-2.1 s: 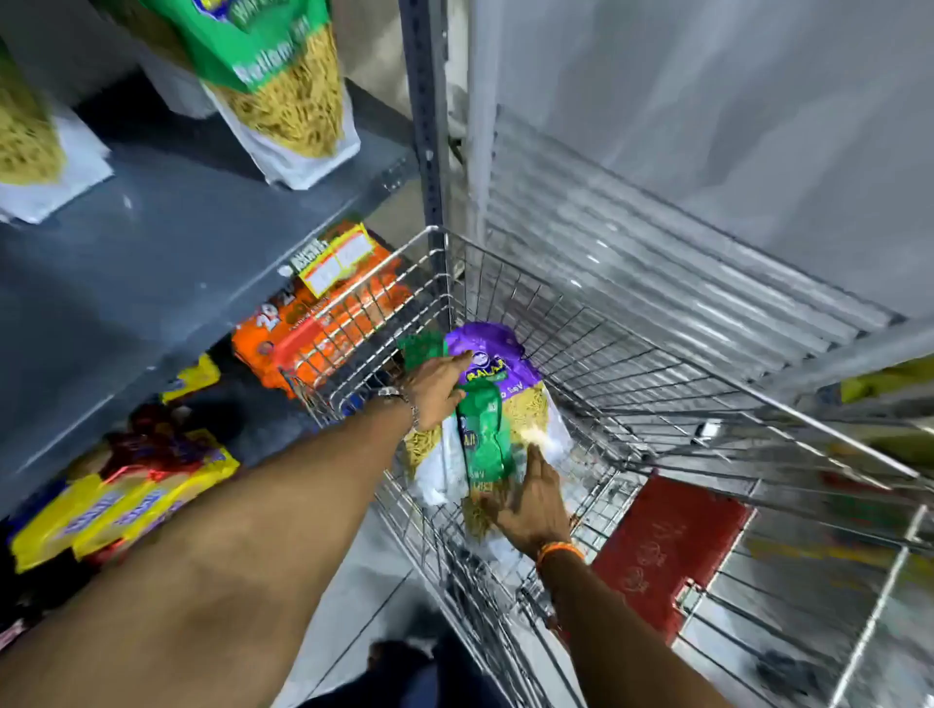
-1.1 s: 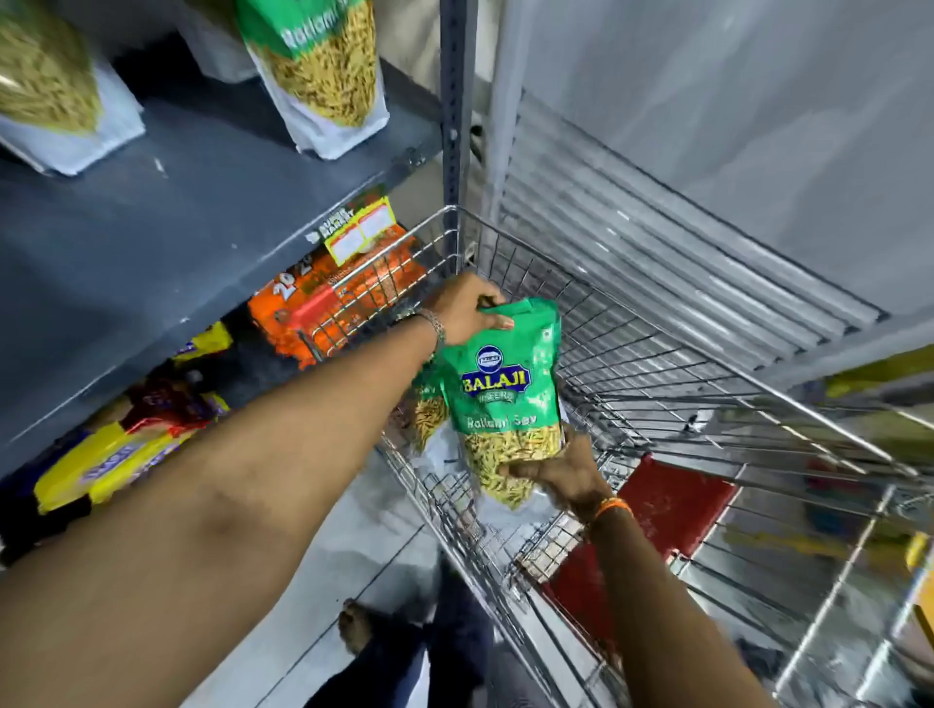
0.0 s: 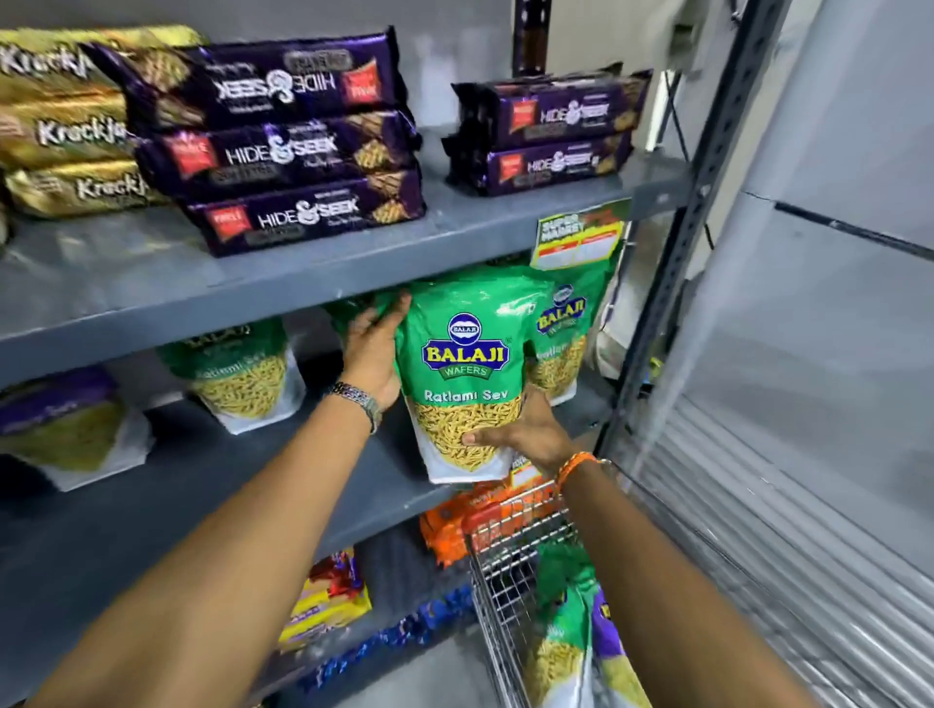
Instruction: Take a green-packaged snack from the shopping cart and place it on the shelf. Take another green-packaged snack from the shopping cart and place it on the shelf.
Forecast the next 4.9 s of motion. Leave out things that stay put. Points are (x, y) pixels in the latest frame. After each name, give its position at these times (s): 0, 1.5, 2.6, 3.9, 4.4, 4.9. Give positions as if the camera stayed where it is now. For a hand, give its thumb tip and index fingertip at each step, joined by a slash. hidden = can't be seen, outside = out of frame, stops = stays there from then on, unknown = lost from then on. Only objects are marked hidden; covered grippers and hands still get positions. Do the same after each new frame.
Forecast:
green Balaji Ratlami Sev packet: (466, 374) (412, 373) stops
green Balaji Ratlami Sev packet: (562, 628) (562, 628) (587, 639) (351, 419) (321, 411) (327, 409)
left hand: (411, 301)/(410, 295) (518, 510)/(519, 497) (566, 584)/(564, 580) (249, 386)/(258, 378) (216, 377)/(221, 370) (212, 383)/(194, 376)
right hand: (465, 442)/(474, 396) (613, 681)/(638, 643) (571, 683)/(603, 667) (342, 508)/(364, 436) (300, 479)/(334, 415) (323, 476)/(353, 425)

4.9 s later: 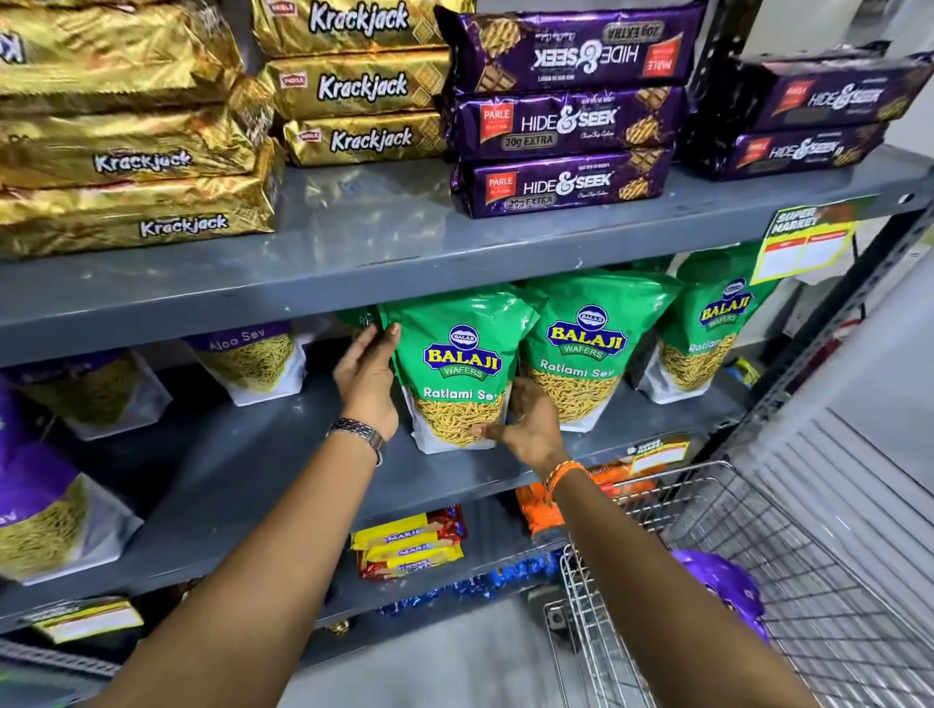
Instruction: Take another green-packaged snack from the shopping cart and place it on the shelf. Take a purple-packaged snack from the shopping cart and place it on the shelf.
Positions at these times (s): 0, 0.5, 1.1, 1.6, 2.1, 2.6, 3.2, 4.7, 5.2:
purple Balaji Aloo Sev packet: (725, 591) (725, 591) (740, 635) (716, 640) (718, 642) (738, 581) (404, 478) (217, 417) (217, 424)
left hand: (398, 332)/(385, 323) (524, 442)/(514, 443) (687, 574)/(696, 580) (681, 568)/(649, 588) (692, 569)/(672, 578) (701, 504)/(680, 509) (359, 411)/(353, 409) (247, 492)/(205, 434) (250, 493)/(211, 437)
right hand: (473, 431)/(497, 388) (626, 515)/(648, 480) (760, 684)/(784, 673) (726, 681)/(741, 689) (728, 706)/(724, 692) (748, 677)/(754, 636) (445, 564)/(446, 488) (274, 323)/(259, 350) (255, 328)/(257, 353)

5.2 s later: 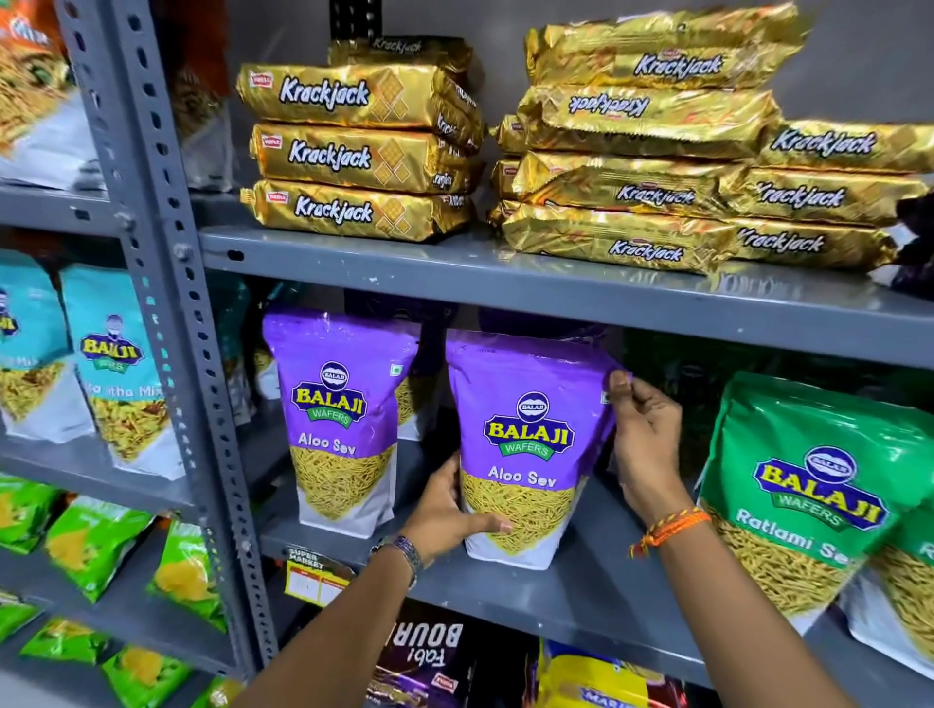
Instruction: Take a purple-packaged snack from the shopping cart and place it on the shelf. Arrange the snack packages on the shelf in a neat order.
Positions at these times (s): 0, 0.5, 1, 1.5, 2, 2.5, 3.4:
green Balaji Ratlami Sev packet: (897, 577) (897, 577) (897, 577) (897, 577) (897, 577) outside outside
green Balaji Ratlami Sev packet: (810, 499) (810, 499) (776, 501) (747, 498) (750, 497) (727, 496) (728, 494)
left hand: (508, 533)/(490, 463) (621, 605)/(604, 559) (737, 602)/(698, 518) (719, 603)/(675, 522) (732, 623)/(670, 520) (711, 604)/(661, 521) (710, 608)/(672, 527)
right hand: (613, 366)/(595, 392) (784, 597)/(833, 576) (763, 601)/(786, 543) (735, 601)/(754, 539) outside outside outside

